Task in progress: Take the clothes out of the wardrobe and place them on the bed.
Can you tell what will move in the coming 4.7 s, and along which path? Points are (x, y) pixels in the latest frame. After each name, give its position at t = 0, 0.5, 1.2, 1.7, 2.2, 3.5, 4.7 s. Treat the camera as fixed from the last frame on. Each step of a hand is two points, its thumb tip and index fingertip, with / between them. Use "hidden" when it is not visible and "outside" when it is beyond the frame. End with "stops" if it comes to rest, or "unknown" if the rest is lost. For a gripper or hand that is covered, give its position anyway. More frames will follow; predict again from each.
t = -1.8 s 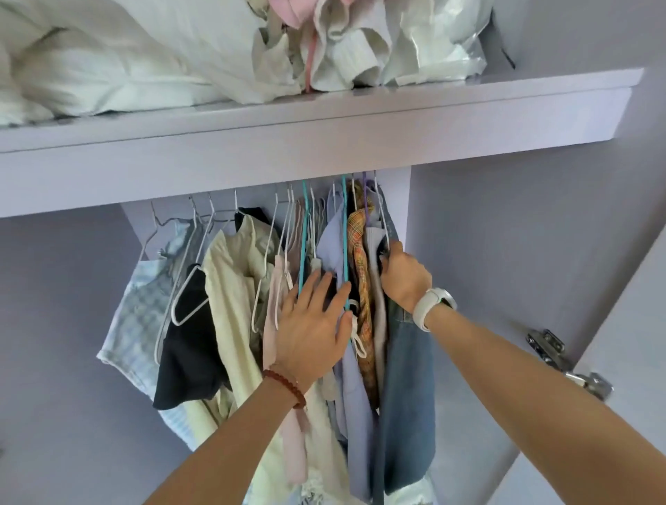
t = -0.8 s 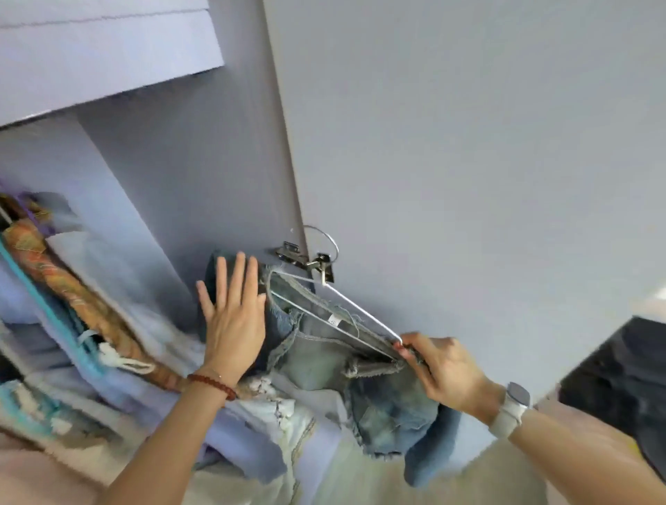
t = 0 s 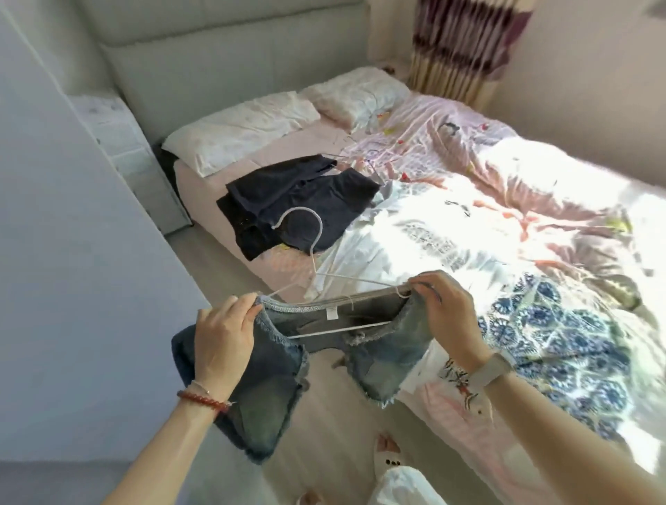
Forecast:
denim jacket on a hanger: (317, 354) (361, 333) (519, 412) (558, 367) (514, 316) stops
left hand: (261, 297)/(253, 301) (340, 267)/(326, 271) (539, 276)/(538, 271) (609, 239)/(600, 236) (556, 272)/(557, 253) unknown
right hand: (419, 283)/(410, 282) (492, 280)/(480, 273) outside outside (610, 280)/(610, 265) unknown

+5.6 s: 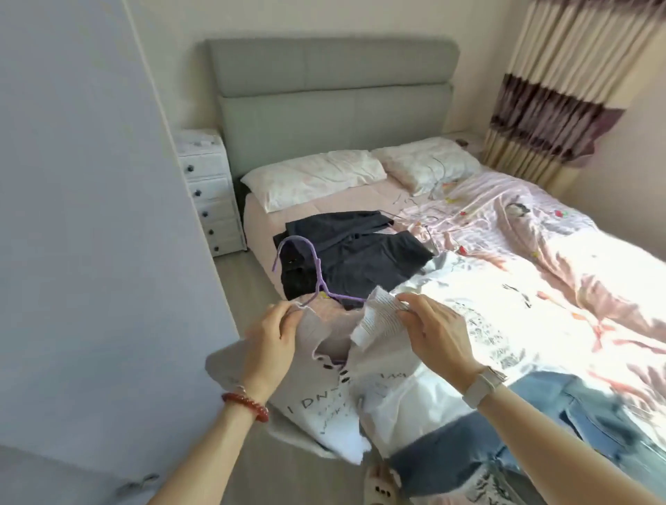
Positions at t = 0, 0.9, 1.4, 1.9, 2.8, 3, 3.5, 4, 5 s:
grey lettered sweater on a purple hanger: (338, 390) (485, 333) (472, 330) stops
left hand: (296, 311)/(300, 312) (519, 257)/(517, 243) (451, 280)/(454, 264) (231, 386)/(227, 368) unknown
right hand: (404, 310)/(399, 299) (586, 287)/(581, 277) (501, 284)/(499, 272) (307, 344)/(295, 332) unknown

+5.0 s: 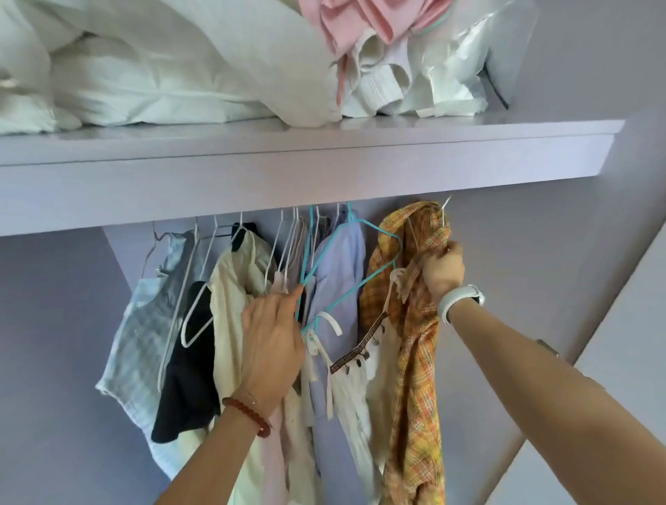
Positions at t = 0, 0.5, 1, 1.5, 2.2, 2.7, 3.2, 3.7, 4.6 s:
orange plaid shirt on a hanger: (414, 349) (419, 372) (455, 416) outside hidden hidden hidden hidden hidden
left hand: (285, 322)/(296, 291) (253, 326)/(266, 289) (341, 339)/(333, 312) (567, 487)/(571, 451) unknown
right hand: (435, 251)/(441, 246) (443, 302)/(449, 292) (503, 348)/(500, 337) outside unknown

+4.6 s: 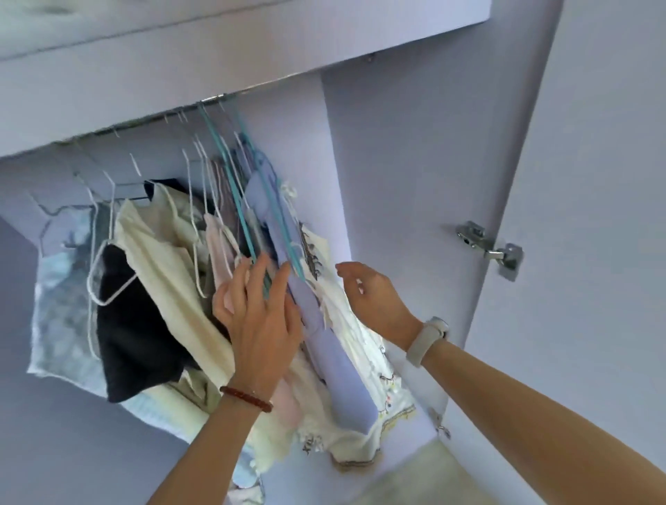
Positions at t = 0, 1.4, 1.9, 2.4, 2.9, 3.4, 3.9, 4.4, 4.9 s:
white strappy dress on a teal hanger: (349, 333) (394, 415) outside outside outside outside outside outside hidden
left hand: (279, 294)/(283, 263) (353, 326)/(343, 291) (523, 428)/(487, 367) outside outside unknown
right hand: (348, 275)/(336, 270) (558, 391)/(548, 386) outside unknown

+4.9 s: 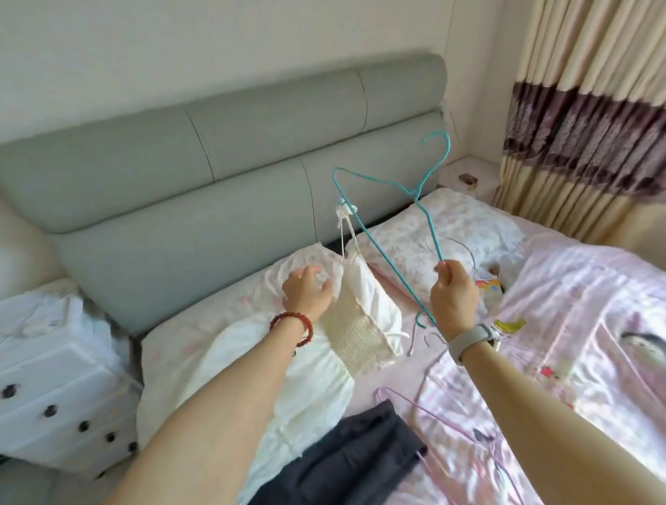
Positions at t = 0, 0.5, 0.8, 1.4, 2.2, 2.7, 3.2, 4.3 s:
white strappy dress on a teal hanger: (312, 364) (281, 376) (253, 361) stops
left hand: (327, 278)/(319, 270) (304, 404)/(298, 383) (297, 424)/(293, 402) outside unknown
right hand: (447, 268)/(438, 272) (412, 356)/(405, 353) (418, 383)/(424, 367) outside unknown

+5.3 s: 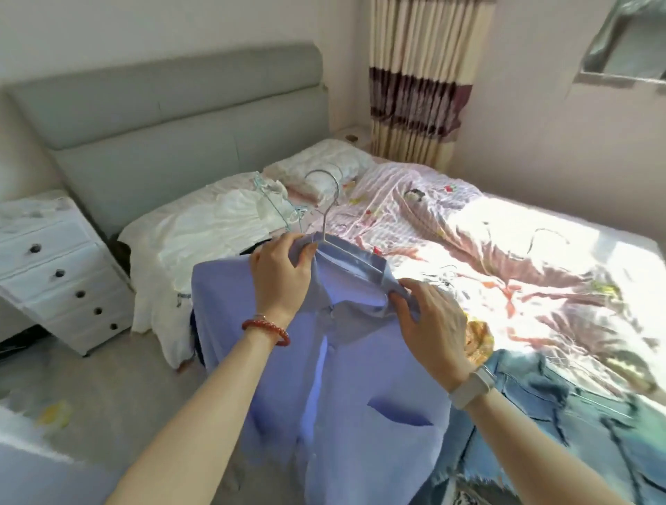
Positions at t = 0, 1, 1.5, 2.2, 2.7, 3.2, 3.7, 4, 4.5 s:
light blue shirt on a hanger: (333, 375) (358, 361) stops
left hand: (311, 241)/(305, 240) (397, 292)/(393, 276) (357, 307)/(352, 292) outside unknown
right hand: (396, 293)/(399, 283) (456, 271)/(461, 258) (402, 302)/(399, 290) outside unknown

